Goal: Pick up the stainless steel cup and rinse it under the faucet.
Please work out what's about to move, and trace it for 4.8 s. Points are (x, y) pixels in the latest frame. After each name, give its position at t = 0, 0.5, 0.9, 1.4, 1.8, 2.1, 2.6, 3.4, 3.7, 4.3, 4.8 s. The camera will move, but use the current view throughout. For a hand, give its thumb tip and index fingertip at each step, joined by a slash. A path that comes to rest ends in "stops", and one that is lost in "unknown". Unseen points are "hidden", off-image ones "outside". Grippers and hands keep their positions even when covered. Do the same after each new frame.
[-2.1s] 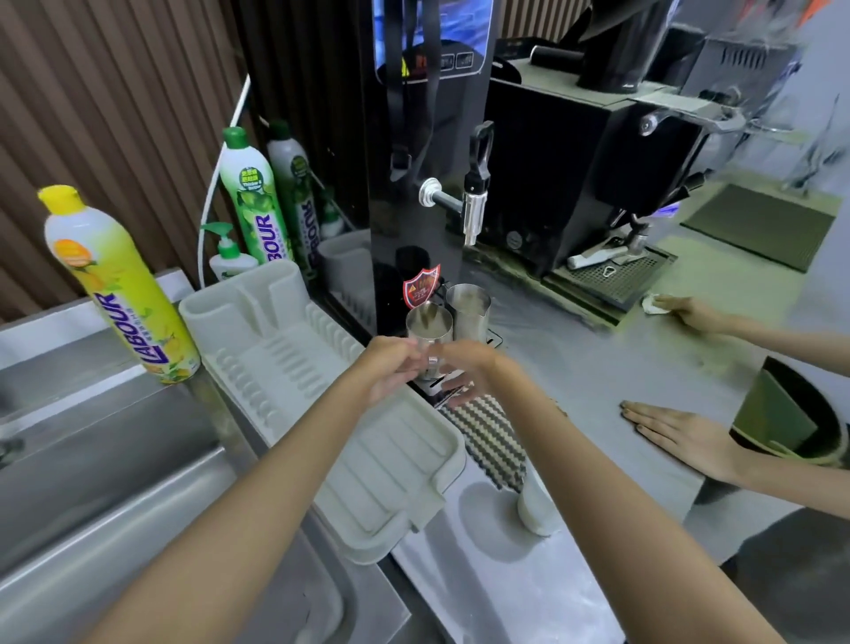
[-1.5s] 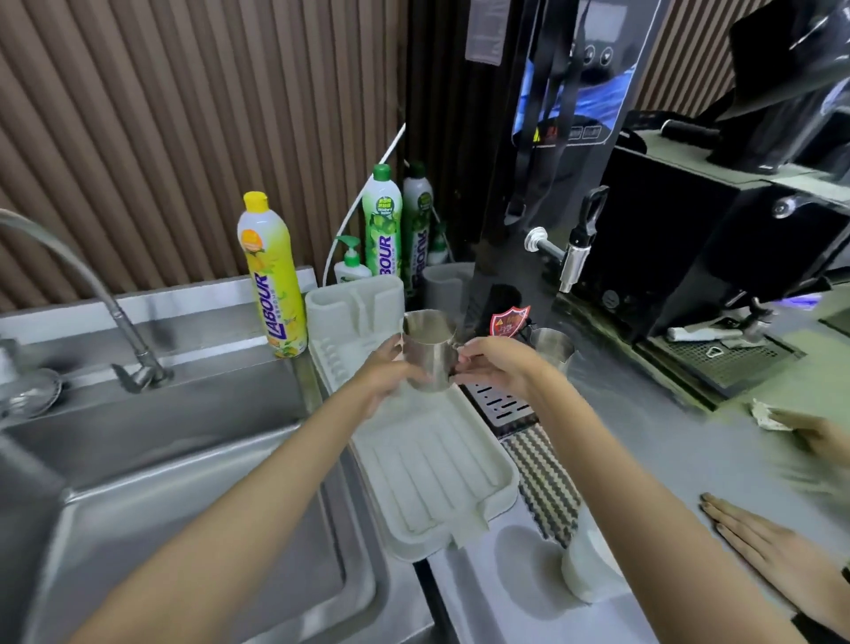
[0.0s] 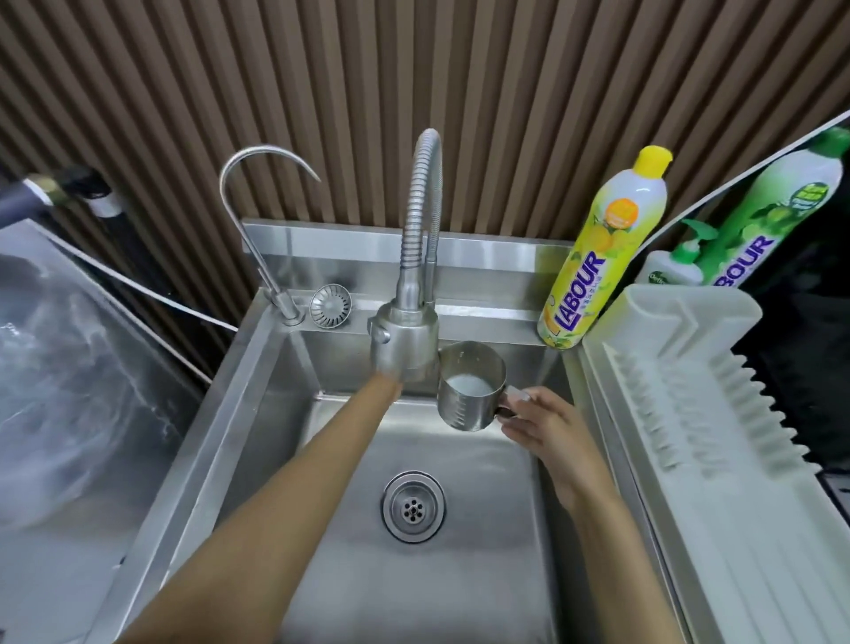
stainless steel cup: (471, 386) (466, 360) (459, 374) (404, 426) (407, 384) (398, 427) (400, 383) (403, 388) (410, 432) (397, 399) (416, 383)
right hand: (507, 397)/(507, 405) (496, 381)/(492, 385) (484, 391)/(480, 401) (454, 410)/(448, 420) (443, 400)/(441, 405) (441, 406)/(441, 421) (437, 392)/(451, 406) (435, 395)/(447, 411) (451, 396)/(462, 415) (437, 394)/(443, 409) (456, 385)/(468, 403)

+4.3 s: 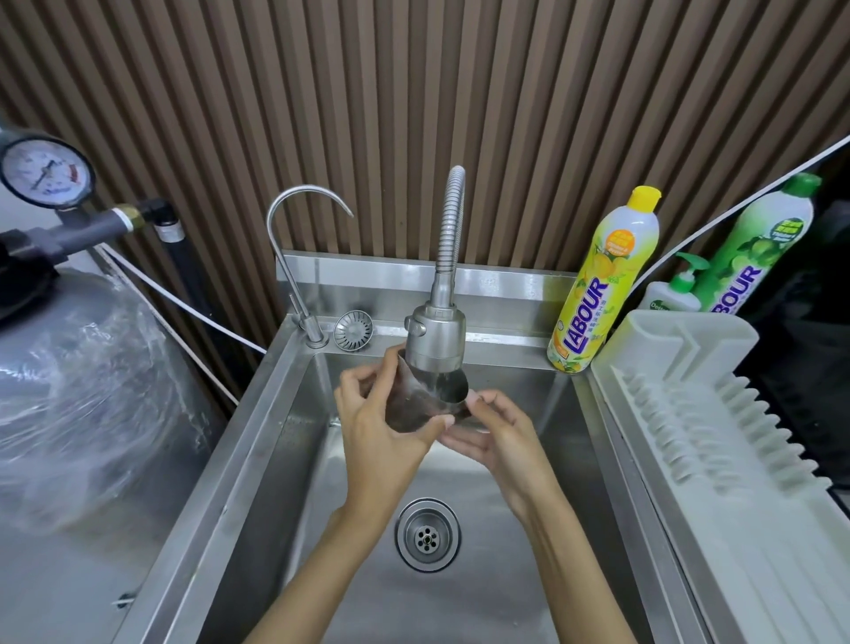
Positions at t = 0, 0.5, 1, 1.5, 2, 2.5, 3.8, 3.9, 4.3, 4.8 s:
stainless steel cup: (425, 397) (441, 385) (455, 416) (426, 391) (455, 391) (432, 413) (430, 380) (420, 388) (457, 392) (427, 406)
left hand: (457, 417)/(395, 339) (467, 416)/(420, 358) (485, 422)/(439, 390) (462, 415)/(401, 335) (477, 427)/(446, 383) (472, 407)/(411, 358) (459, 407)/(415, 331) (456, 406)/(394, 336) (467, 421)/(444, 383) (474, 406)/(406, 348)
right hand: (461, 395)/(466, 409) (478, 386)/(490, 401) (485, 389)/(500, 404) (462, 396)/(466, 409) (485, 382)/(492, 388) (476, 388)/(480, 402) (462, 391)/(473, 400) (458, 393)/(465, 405) (485, 375)/(495, 384) (470, 385)/(475, 398)

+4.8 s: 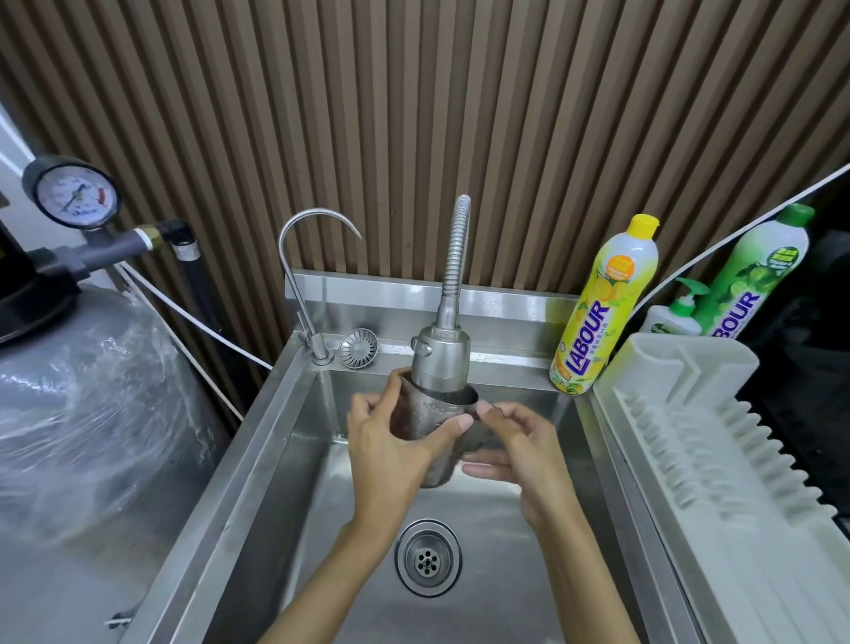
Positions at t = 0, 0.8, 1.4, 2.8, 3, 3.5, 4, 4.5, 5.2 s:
stainless steel cup: (432, 425) (424, 433) (422, 397) (451, 403) (438, 393) (441, 432) (421, 394) (445, 412) (451, 399)
left hand: (478, 425)/(412, 367) (470, 428)/(409, 373) (451, 419)/(408, 346) (473, 441)/(446, 391) (466, 426)/(428, 354) (468, 432)/(431, 394) (465, 409)/(407, 344) (480, 443)/(455, 419) (452, 458)/(446, 447)
right hand: (474, 405)/(478, 417) (464, 407)/(471, 422) (453, 403)/(465, 416) (487, 397)/(500, 411) (474, 402)/(484, 413) (472, 399)/(488, 417) (457, 398)/(462, 412) (479, 399)/(483, 396) (460, 417)/(450, 399)

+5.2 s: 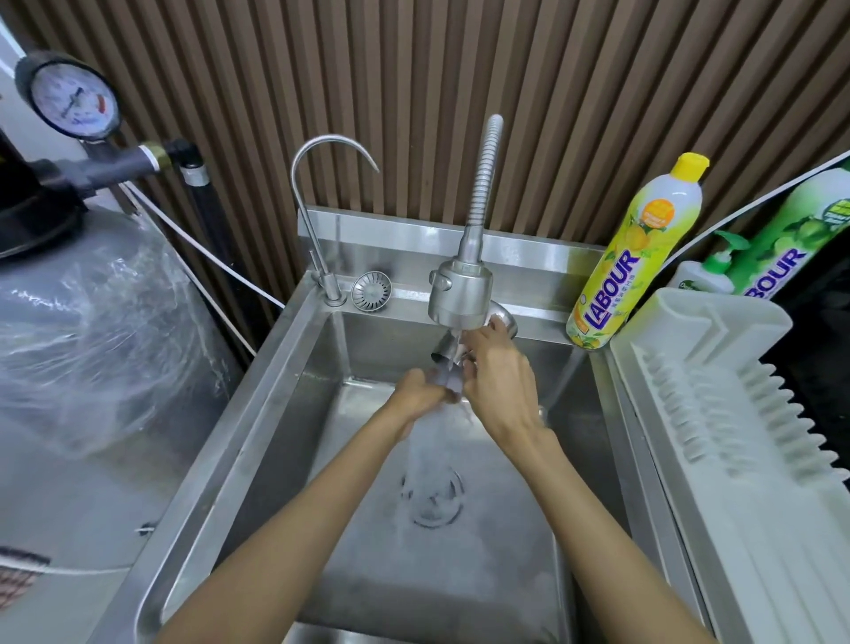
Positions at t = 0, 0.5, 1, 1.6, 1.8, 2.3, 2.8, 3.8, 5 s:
stainless steel cup: (465, 343) (469, 343) (445, 366) (443, 342) (462, 375) (441, 343) (466, 330) (438, 335) (467, 342)
left hand: (462, 401)/(457, 391) (473, 386)/(456, 339) (481, 374)/(440, 309) (469, 364)/(423, 284) (482, 384)/(446, 347) (468, 363)/(434, 283) (482, 368)/(452, 303) (465, 365)/(432, 285) (495, 381)/(467, 339)
right hand: (474, 360)/(464, 342) (483, 350)/(482, 341) (484, 360)/(496, 372) (484, 344)/(488, 354) (499, 339)/(514, 351) (481, 348)/(485, 356) (505, 332)/(519, 337) (471, 349)/(477, 363) (505, 341)/(516, 345)

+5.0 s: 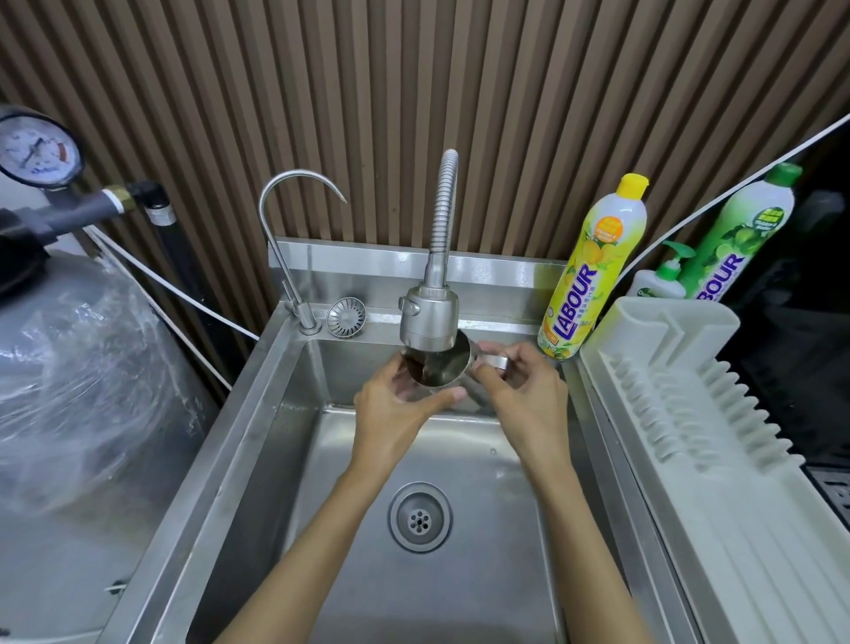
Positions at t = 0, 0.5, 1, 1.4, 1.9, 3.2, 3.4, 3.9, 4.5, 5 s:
stainless steel cup: (440, 363) (413, 400) (421, 358) (444, 386) (407, 377) (435, 354) (418, 358) (435, 367) (430, 400) (417, 366)
left hand: (470, 398)/(440, 360) (455, 377)/(413, 356) (456, 384)/(413, 317) (467, 387)/(439, 360) (455, 378)/(395, 324) (462, 388)/(420, 317) (455, 378)/(405, 301) (459, 398)/(435, 356) (454, 377)/(424, 359) (462, 374)/(394, 316)
right hand: (475, 358)/(486, 363) (454, 371)/(461, 388) (456, 366)/(470, 374) (476, 366)/(491, 378) (444, 365)/(447, 378) (470, 359)/(489, 371) (451, 363)/(463, 376) (471, 359)/(492, 376) (463, 362)/(478, 386) (454, 360)/(458, 380)

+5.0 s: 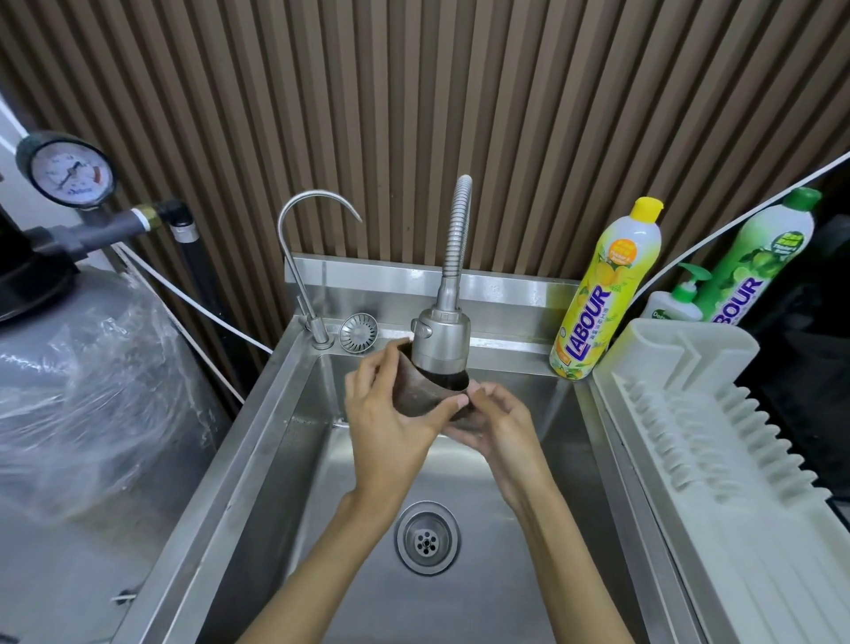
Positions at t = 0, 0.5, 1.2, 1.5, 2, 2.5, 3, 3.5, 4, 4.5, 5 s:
stainless steel cup: (428, 386) (439, 370) (453, 373) (424, 381) (441, 378) (424, 418) (439, 373) (452, 408) (418, 392) (446, 372) (441, 415)
left hand: (473, 396)/(407, 336) (475, 397)/(430, 334) (471, 409)/(445, 359) (468, 394)/(413, 325) (470, 413)/(442, 358) (460, 390)/(421, 376) (466, 405)/(425, 331) (473, 413)/(444, 377) (461, 395)/(412, 342) (475, 408)/(438, 346) (457, 410)/(433, 375)
right hand: (465, 381)/(468, 402) (476, 373)/(491, 383) (488, 375)/(503, 386) (465, 377)/(466, 395) (479, 378)/(494, 394) (462, 385)/(472, 407) (471, 384)/(485, 400) (480, 380)/(495, 400) (458, 383)/(459, 400) (482, 374)/(499, 388) (474, 388)/(489, 404)

